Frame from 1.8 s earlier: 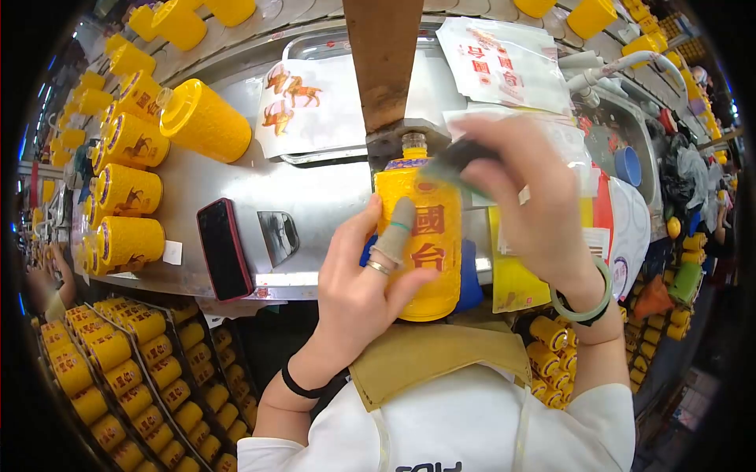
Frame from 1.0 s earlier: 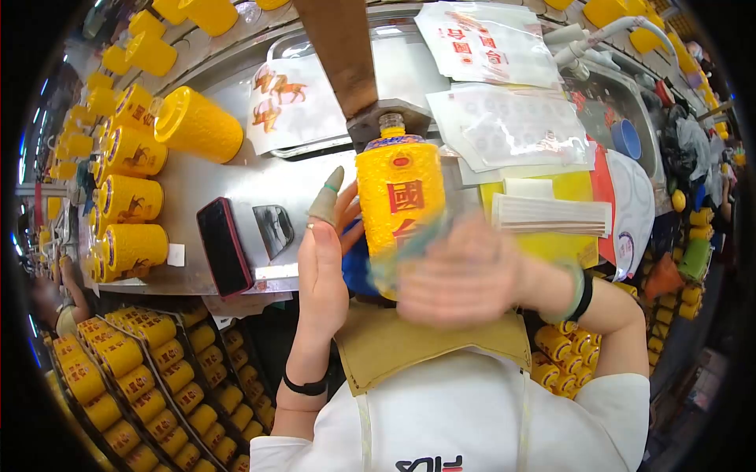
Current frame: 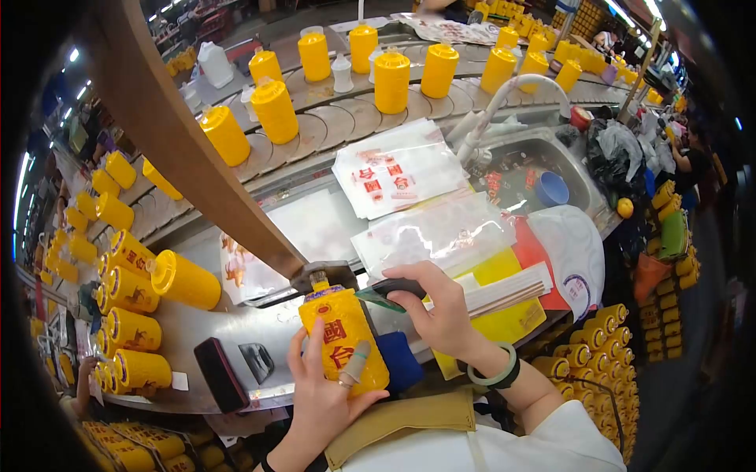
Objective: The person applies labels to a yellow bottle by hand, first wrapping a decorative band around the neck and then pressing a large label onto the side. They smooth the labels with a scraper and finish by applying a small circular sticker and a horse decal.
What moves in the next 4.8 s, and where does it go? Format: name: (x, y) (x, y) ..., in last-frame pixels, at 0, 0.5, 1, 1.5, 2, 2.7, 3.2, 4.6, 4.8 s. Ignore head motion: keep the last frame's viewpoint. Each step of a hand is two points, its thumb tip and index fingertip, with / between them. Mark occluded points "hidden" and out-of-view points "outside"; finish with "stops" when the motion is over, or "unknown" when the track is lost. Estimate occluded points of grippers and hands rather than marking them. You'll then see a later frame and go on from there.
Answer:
black scraper with green edge: (390, 293) (377, 295) (377, 303) hidden hidden (366, 316) (382, 311) hidden hidden
left hand: (382, 390)/(364, 347) (381, 399)/(370, 364) (360, 377)/(347, 343) (262, 367)/(265, 333) (230, 361)/(254, 330) (312, 351)/(313, 329) (323, 351)/(314, 324) (299, 347)/(309, 334) (296, 347)/(305, 334)
right hand: (396, 293)/(389, 272) (382, 298)/(376, 275) (378, 303)/(371, 275) (345, 406)/(320, 405) (329, 412)/(314, 402) (364, 315)/(367, 288) (386, 308)/(375, 295) (484, 209)/(492, 207) (484, 208)/(489, 206)

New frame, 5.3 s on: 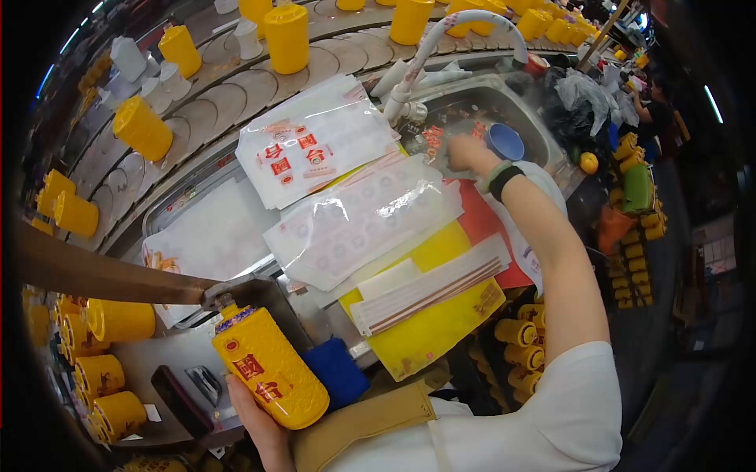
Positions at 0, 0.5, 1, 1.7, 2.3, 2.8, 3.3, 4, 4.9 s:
black scraper with green edge: hidden (395, 229) (283, 370) (294, 383) (298, 394) (301, 406) (305, 413) (309, 414) (326, 424)
small round emblem sticker: hidden (353, 228) (254, 363) (260, 372) (267, 377) (267, 386) (269, 391) (275, 397) (289, 408)
left hand: (228, 375)/(242, 355) (238, 387)/(196, 356) (251, 399)/(217, 358) (247, 404)/(217, 371) (252, 409)/(221, 373) (245, 411)/(216, 375) (257, 414)/(215, 380) (261, 416)/(221, 378) (288, 426)/(243, 398)
right hand: (454, 154)/(457, 147) (353, 242)/(351, 236) (258, 382)/(253, 369) (266, 387)/(256, 377) (271, 393)/(261, 383) (271, 399)/(260, 391) (276, 404)/(261, 396) (284, 410)/(264, 400) (304, 417)/(280, 406)

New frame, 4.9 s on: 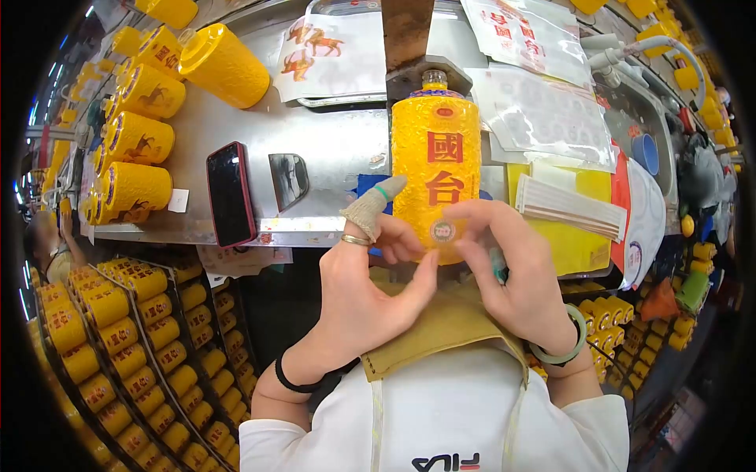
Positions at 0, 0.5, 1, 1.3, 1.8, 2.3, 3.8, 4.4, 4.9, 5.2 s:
black scraper with green edge: (500, 264) (508, 233) (506, 207) (510, 207) (509, 207) (508, 206) (516, 170) (477, 183) (518, 179) (505, 225)
left hand: (420, 256)/(401, 186) (397, 227)/(366, 163) (444, 250)/(398, 161) (443, 249)/(397, 163) unknown
right hand: (462, 249)/(456, 216) (474, 227)/(483, 197) (447, 209)/(476, 189) (452, 213)/(476, 191) (452, 213)/(479, 191) (448, 217)/(478, 192) (521, 174)/(520, 142) (491, 185)/(481, 158) (525, 177)/(521, 154) (518, 213)/(520, 193)

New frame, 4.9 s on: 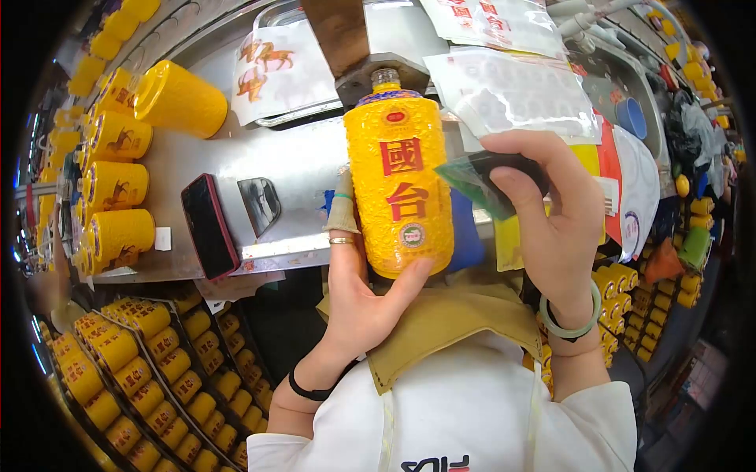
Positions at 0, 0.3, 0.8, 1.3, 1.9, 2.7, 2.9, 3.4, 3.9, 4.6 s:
black scraper with green edge: (487, 181) (481, 229) (463, 272) (484, 250) (472, 232) (439, 295) (489, 267) (478, 261) (506, 240) (474, 238)
small round emblem sticker: (412, 235) (410, 235) (426, 228) (431, 230) (431, 229) (432, 229) (433, 229) (433, 230) (400, 234) (401, 234)
left hand: (428, 259)/(361, 178) (434, 256)/(366, 180) (412, 261)/(349, 185) (411, 258)/(357, 181) unknown
right hand: (495, 177)/(486, 153) (494, 213)/(494, 191) (477, 246)/(477, 228) (460, 250)/(467, 221) (478, 225)/(481, 194) (446, 286)/(452, 264) (502, 255)/(502, 231) (494, 246)/(482, 219) (467, 234)/(477, 208) (430, 254)/(449, 217)

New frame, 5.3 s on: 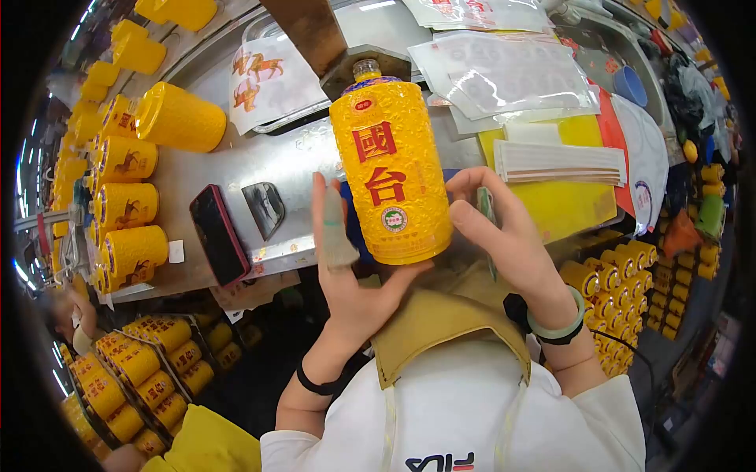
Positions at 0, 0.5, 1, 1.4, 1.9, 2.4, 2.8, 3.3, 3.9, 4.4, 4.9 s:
black scraper with green edge: (487, 217) (406, 206) (439, 237) (394, 319) (418, 282) (479, 267) (480, 252) (427, 170) (575, 160) (578, 142) (584, 139)
small round emblem sticker: (393, 219) (404, 217) (415, 215) (426, 211) (427, 209) (382, 220) (381, 221) (416, 213) (431, 207) stops
thin red decal strip: hidden hidden hidden hidden hidden hidden hidden hidden hidden (551, 150) (573, 167)
left hand: (416, 253)/(356, 192) (413, 245)/(344, 179) (411, 239)/(342, 175) (414, 243)/(336, 174) (414, 239)/(340, 170) (410, 257)/(344, 171) (422, 247)/(347, 161) (412, 238)/(339, 171) (411, 239)/(349, 173) (407, 240)/(343, 188) (402, 238)/(347, 189)
right hand: (448, 210)/(449, 191) (445, 200)/(411, 170) (446, 293)/(425, 284) (444, 317)/(421, 308) (428, 272)/(425, 249) (489, 248)/(496, 233) (491, 238)/(493, 214) (457, 191)/(432, 166) (545, 165)/(574, 150) (561, 148)/(568, 136) (568, 140)/(573, 138)

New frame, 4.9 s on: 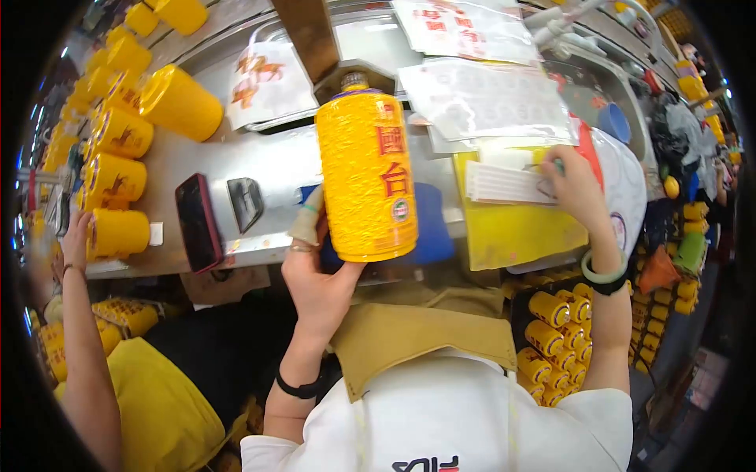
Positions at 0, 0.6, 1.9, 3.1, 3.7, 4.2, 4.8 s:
black scraper with green edge: (558, 166) (488, 261) (452, 265) (455, 261) (476, 248) (472, 247) (468, 244)
small round emblem sticker: (400, 210) hidden hidden hidden (409, 206) (389, 214) (356, 219)
thin red decal strip: (545, 192) (413, 251) (377, 258) (387, 257) (404, 253) stops
left hand: (368, 241)/(323, 189) (371, 246)/(328, 192) (353, 263)/(311, 208) (352, 258)/(360, 255) (366, 260)/(375, 257) stops
right hand: (542, 167)/(546, 166) (439, 256)/(434, 251) (405, 257)/(416, 251) (409, 254)/(422, 250) (433, 250)/(440, 244) (428, 249)/(437, 244) (426, 247)/(434, 242)

